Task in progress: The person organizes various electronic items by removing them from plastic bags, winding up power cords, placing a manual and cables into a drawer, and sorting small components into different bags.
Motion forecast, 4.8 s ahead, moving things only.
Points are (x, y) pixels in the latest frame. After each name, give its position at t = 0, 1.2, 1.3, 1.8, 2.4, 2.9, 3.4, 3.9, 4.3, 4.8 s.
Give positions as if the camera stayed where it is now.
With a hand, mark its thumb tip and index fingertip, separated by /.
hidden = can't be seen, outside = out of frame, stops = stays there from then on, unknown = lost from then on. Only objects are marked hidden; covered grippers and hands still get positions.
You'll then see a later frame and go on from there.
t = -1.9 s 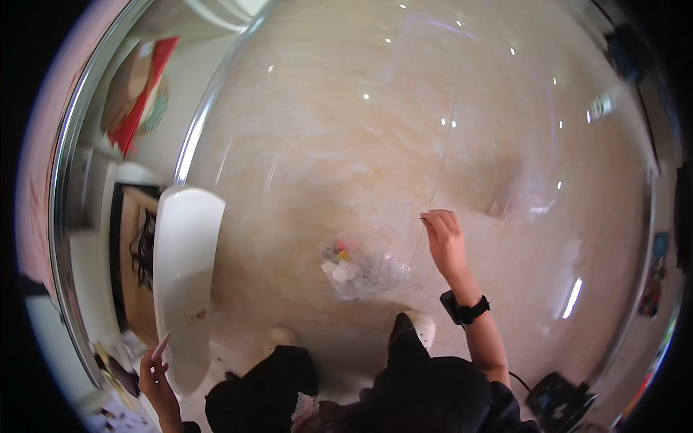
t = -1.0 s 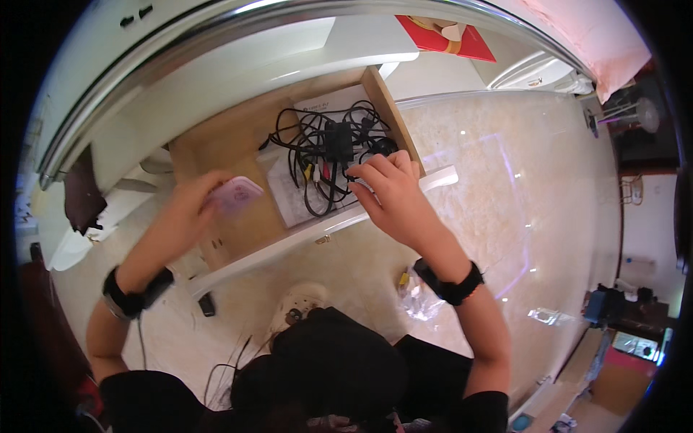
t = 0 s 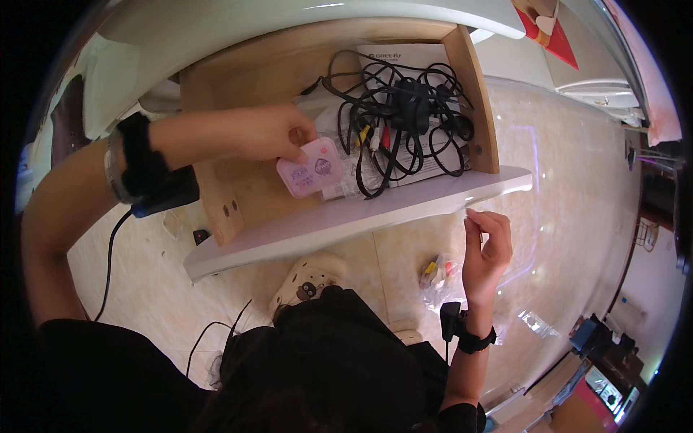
small pink plastic case: (311, 168) (336, 180) (335, 179) (339, 173) (339, 173) (339, 173) hidden hidden hidden hidden
tangled black cables with adapter: (403, 114) (401, 113) (398, 112) (399, 109) (419, 115) stops
clear bag of colorful small items: (439, 281) (439, 281) (439, 281) (439, 281) (439, 281) (439, 281) (439, 281) (439, 281) (439, 281) (449, 246)
clear bag of wooden dowels: (494, 328) (494, 328) (494, 328) (494, 328) (494, 328) (494, 328) (494, 328) (495, 327) (506, 314) (489, 313)
left hand: (298, 159)/(305, 152) (334, 172)/(332, 151) (333, 173)/(331, 152) (336, 171)/(337, 147) (324, 138)/(331, 121) (205, 246)/(229, 249) (417, 275)/(433, 278) (486, 279)/(487, 279) (428, 295)/(453, 297) (451, 213)/(464, 213)
right hand: (467, 225)/(468, 214) (447, 173)/(456, 168) (426, 142)/(435, 136) (382, 161)/(378, 157) (521, 234)/(518, 223) (596, 314)/(598, 301) (496, 327)/(484, 339) (497, 329)/(496, 328) (496, 322)/(499, 324) (483, 323)/(488, 324)

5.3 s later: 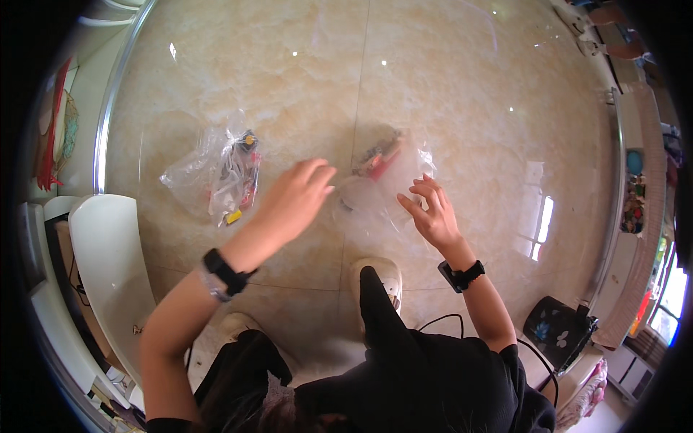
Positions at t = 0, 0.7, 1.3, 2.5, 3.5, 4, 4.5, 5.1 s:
clear bag of wooden dowels: (384, 179) (386, 180) (313, 172) (312, 151) (294, 177) (335, 194) (343, 192) (320, 172)
left hand: (325, 188)/(328, 166) (341, 207)/(339, 198) (281, 168)/(281, 156) (300, 148)/(305, 136) (297, 162)/(325, 159) (301, 162)/(337, 160) (310, 138)/(330, 119) (343, 171)/(354, 145)
right hand: (418, 203)/(403, 193) (406, 185)/(398, 180) (343, 186)/(328, 156) (370, 164)/(356, 156) (342, 203)/(331, 190) (370, 181)/(369, 167) (412, 146)/(400, 137) (373, 193)/(349, 168)

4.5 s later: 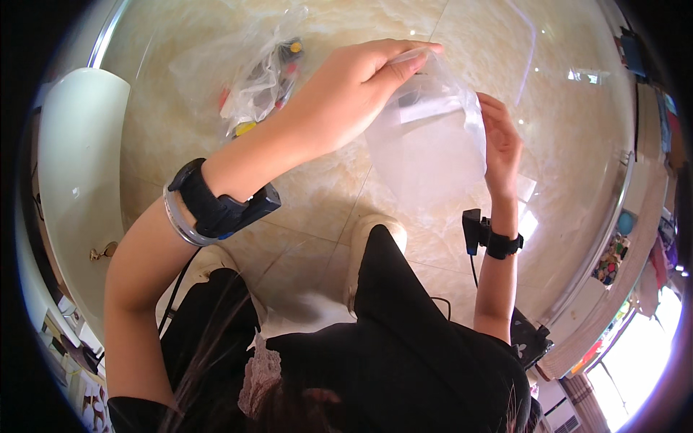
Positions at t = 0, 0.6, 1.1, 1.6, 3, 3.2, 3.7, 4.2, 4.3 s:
clear bag of wooden dowels: (426, 135) (406, 102) (402, 119) (395, 124) (384, 86) (374, 82) (357, 62) (356, 49) (353, 44)
clear bag with dark round pieces: hidden hidden hidden hidden (480, 158) (521, 153) (514, 131) (496, 120) (496, 121)
left hand: (415, 61)/(429, 55) (427, 113)/(440, 93) (419, 188)/(433, 159) (357, 108)/(345, 109) (327, 62)/(331, 70) (317, 53)/(321, 58) (358, 65)/(326, 4) (297, 23)/outside (309, 10)/(341, 5)
right hand: (479, 120)/(474, 106) (434, 149)/(422, 114) (415, 155)/(416, 123) (408, 164)/(418, 127) (463, 188)/(493, 148) (498, 197)/(521, 148) (504, 166)/(513, 121) (486, 154)/(499, 116) (488, 154)/(496, 115)

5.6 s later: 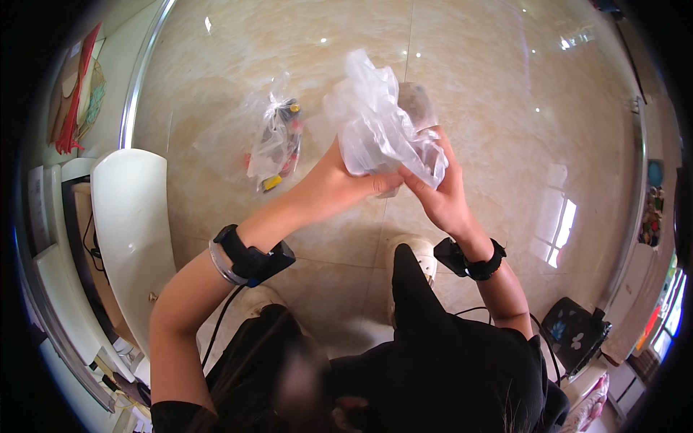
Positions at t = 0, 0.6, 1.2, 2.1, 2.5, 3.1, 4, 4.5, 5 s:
clear bag with dark round pieces: (384, 124) (386, 114) (418, 107) (354, 173) (345, 227) (285, 211) (278, 237) stops
left hand: (397, 177)/(393, 133) (349, 143)/(346, 118) (356, 150)/(346, 134) (286, 197)/(290, 200) (305, 248)/(302, 228) (262, 237)/(264, 233) (271, 192)/(244, 154) (239, 151)/(244, 144) (236, 150)/(241, 143)
right hand: (396, 170)/(404, 141) (448, 131)/(466, 111) (491, 124)/(482, 119) (436, 199)/(435, 184) (417, 251)/(406, 242) (335, 170)/(334, 155) (314, 193)/(311, 179) (306, 186)/(305, 172) (302, 179)/(301, 166)

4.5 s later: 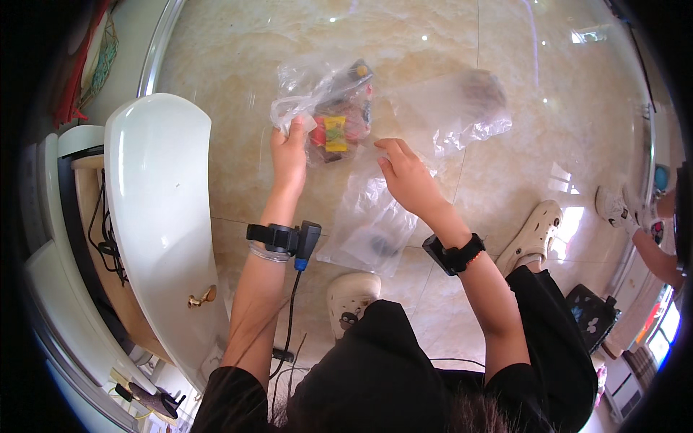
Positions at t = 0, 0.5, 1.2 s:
right hand: (383, 161)/(380, 146) (379, 153)/(377, 139) (350, 150)/(369, 98)

